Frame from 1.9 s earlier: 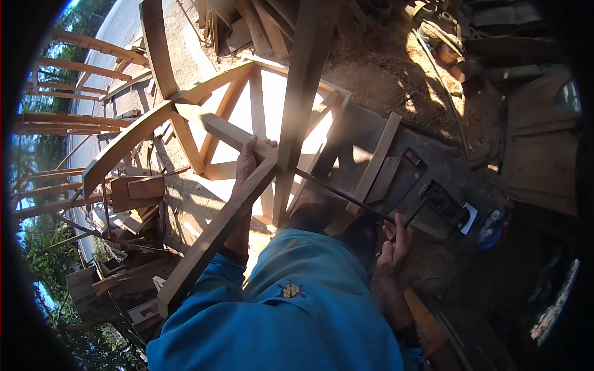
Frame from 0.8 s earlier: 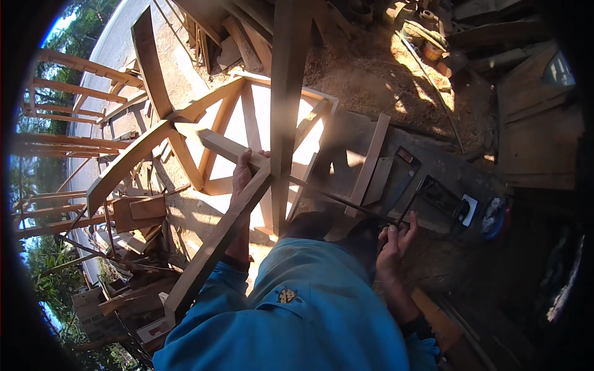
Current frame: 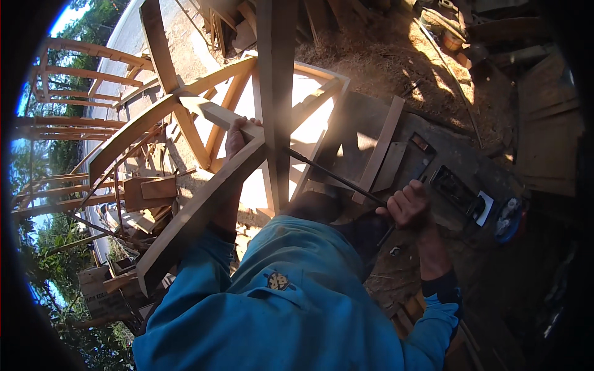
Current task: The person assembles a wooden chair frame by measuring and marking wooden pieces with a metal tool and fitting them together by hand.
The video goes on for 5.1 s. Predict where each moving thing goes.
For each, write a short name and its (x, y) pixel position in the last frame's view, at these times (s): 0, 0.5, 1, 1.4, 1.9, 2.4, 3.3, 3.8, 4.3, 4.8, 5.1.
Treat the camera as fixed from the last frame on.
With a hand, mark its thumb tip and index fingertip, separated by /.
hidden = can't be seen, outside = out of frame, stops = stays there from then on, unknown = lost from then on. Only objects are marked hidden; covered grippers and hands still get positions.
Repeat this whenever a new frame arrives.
metal T-handle socket wrench: (345, 182) (352, 190) (345, 179) (342, 189) (344, 182) (350, 181) (351, 190) (380, 200) (386, 201) (356, 203) (340, 197)
left hand: (247, 123)/(252, 126) (244, 121)/(252, 126) (243, 120)/(253, 125) (245, 123)/(256, 126) (230, 116)/(240, 120) (244, 117)/(247, 119) (240, 124)/(246, 125) (249, 119)/(255, 121) (251, 122)/(253, 122) (246, 123)/(250, 124) (231, 123)/(235, 123)
right hand: (380, 207)/(395, 201) (387, 218)/(401, 202) (392, 200)/(403, 185) (394, 199)/(384, 212) (400, 203)/(403, 195) (397, 205)/(404, 194) (398, 204)/(386, 213) (414, 231)/(422, 223) (419, 223)/(420, 225) (391, 245)/(399, 221) (373, 226)/(391, 206)

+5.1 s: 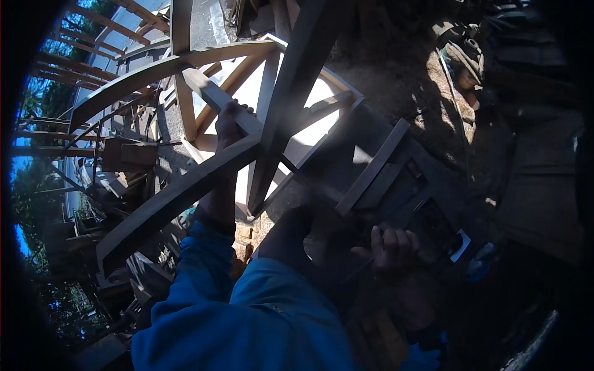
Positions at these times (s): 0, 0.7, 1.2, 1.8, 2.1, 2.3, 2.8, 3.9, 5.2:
wooden cross-legged chair frame: (227, 107) (231, 104) (228, 109) (229, 113) (229, 108) (225, 108) (226, 103) (232, 103) (237, 119)
metal T-handle socket wrench: (332, 210) (335, 203) (333, 209) (329, 219) (327, 215) (322, 217) (336, 227) hidden (357, 269)
left hand: (235, 103)/(238, 103) (245, 104)/(249, 105) (247, 113)/(262, 118) (244, 116)/(258, 120) (247, 117)/(256, 120) (248, 121)/(253, 126) (256, 151)/(267, 151) (252, 111)/(255, 116) (221, 89)/(231, 95)
right hand: (359, 247)/(382, 231) (384, 242)/(376, 246) (371, 251)/(377, 239) (359, 266)/(367, 246) (361, 265)/(366, 250) (368, 267)/(356, 260) (376, 272)/(381, 265) (379, 269)/(392, 268) (370, 278)/(365, 282)

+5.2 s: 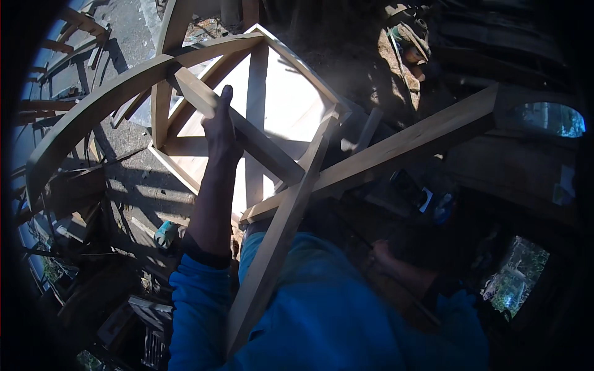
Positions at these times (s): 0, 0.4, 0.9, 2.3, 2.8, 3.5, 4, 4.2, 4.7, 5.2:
metal T-handle socket wrench: (360, 237) (361, 236) (362, 236) (361, 233) (362, 237) (360, 238) (349, 224) (338, 218) (334, 228) (387, 202)
left hand: (221, 100)/(229, 105) (225, 101)/(231, 99) (215, 90)/(230, 86) (227, 89)/(223, 92) (223, 82)/(223, 87) (223, 96)/(225, 97) (219, 92)/(223, 95) (263, 160)/(254, 158) (281, 221)/(269, 194) (174, 146)/(157, 119)
right hand: (373, 242)/(370, 246) (376, 240)/(372, 245) (374, 244)/(371, 245) (377, 244)/(376, 244) (375, 246)/(374, 245) (372, 245)/(374, 244) (375, 231)/(370, 237) (375, 233)/(369, 238) (362, 235)/(354, 237) (359, 223)/(363, 225)

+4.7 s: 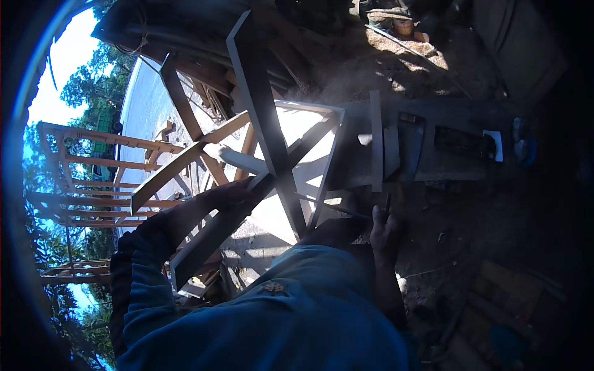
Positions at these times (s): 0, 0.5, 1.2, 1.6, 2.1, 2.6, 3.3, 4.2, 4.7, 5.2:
wooden cross-legged chair frame: (246, 162) (246, 162) (238, 150) (231, 155) (235, 170) (230, 164) (242, 157) (281, 162) (275, 164) (278, 181)
metal T-handle socket wrench: (343, 210) (339, 149) hidden hidden (337, 71) hidden hidden (310, 198) (288, 201) (313, 211)
left hand: (261, 203)/(263, 192) (193, 175)/(190, 169) (157, 188)/(156, 186) (176, 223)/(175, 220) (197, 258)/(186, 253) (201, 257)/(188, 255) (277, 206)/(233, 194) (256, 192)/(267, 185) (254, 186)/(259, 192) (254, 184)/(263, 192)
right hand: (380, 207)/(382, 216) (320, 182)/(336, 185) (283, 125)/(300, 122) (269, 84)/(279, 74) (336, 80)/(330, 65) (292, 104)/(302, 98) (263, 27)/(270, 17) (305, 236)/(312, 222) (272, 230)/(282, 224) (289, 251)/(294, 250)

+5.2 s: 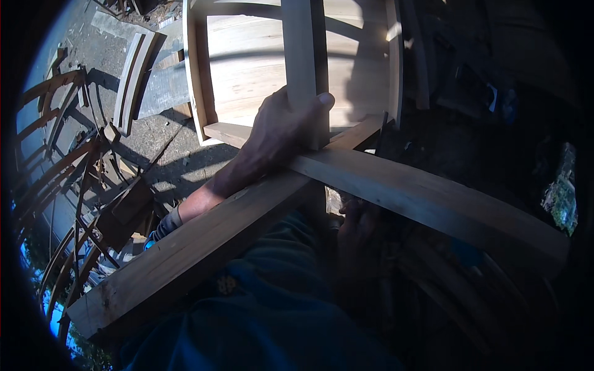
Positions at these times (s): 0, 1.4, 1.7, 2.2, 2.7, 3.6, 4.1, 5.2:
wooden cross-legged chair frame: (304, 83) (297, 44) (300, 44) (298, 36) (292, 33) (302, 69) (304, 76) (310, 99)
metal T-handle socket wrench: (381, 139) (292, 226) (294, 217) (296, 213) (307, 208) hidden hidden hidden
left hand: (329, 100)/(316, 111) (316, 83)/(312, 98) (318, 94)/(313, 98) (315, 113)/(309, 98) (304, 85)/(315, 102) (299, 81)/(324, 100) (301, 84)/(325, 102) (299, 77)/(314, 95)
right hand: (352, 202)/(351, 196) (298, 258)/(292, 259) (297, 257)/(294, 253) (304, 256)/(300, 250) (306, 258)/(310, 257) (320, 270)/(321, 261) (324, 275)/(321, 266) (303, 270)/(321, 265)

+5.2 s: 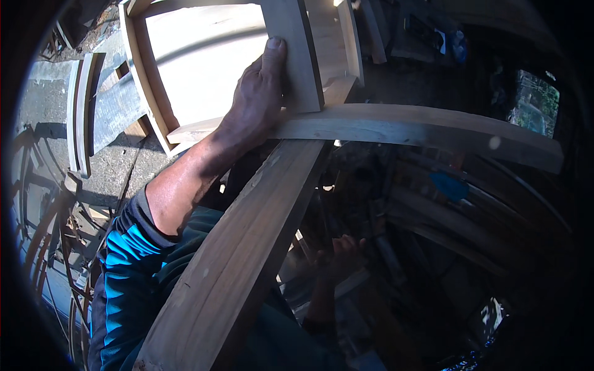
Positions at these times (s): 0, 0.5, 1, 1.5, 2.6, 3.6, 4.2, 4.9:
wooden cross-legged chair frame: (292, 65) (296, 63) (291, 53) (292, 48) (285, 41) (280, 22) (286, 34) (292, 51)
metal T-handle socket wrench: hidden (322, 230) (319, 228) (305, 238) hidden hidden hidden hidden
left hand: (284, 40)/(291, 63) (284, 45)/(298, 66) (280, 45)/(289, 70) (285, 50)/(293, 76) (278, 56)/(285, 78) (281, 55)/(290, 77) (287, 52)/(296, 77) (327, 87)/(307, 81)
right hand: (320, 248)/(334, 238) (327, 240)/(312, 247) (326, 239)/(308, 247) (331, 252)/(327, 247) (325, 244)/(319, 246) (315, 241)/(324, 238) (327, 238)/(316, 242) (323, 238)/(314, 240)

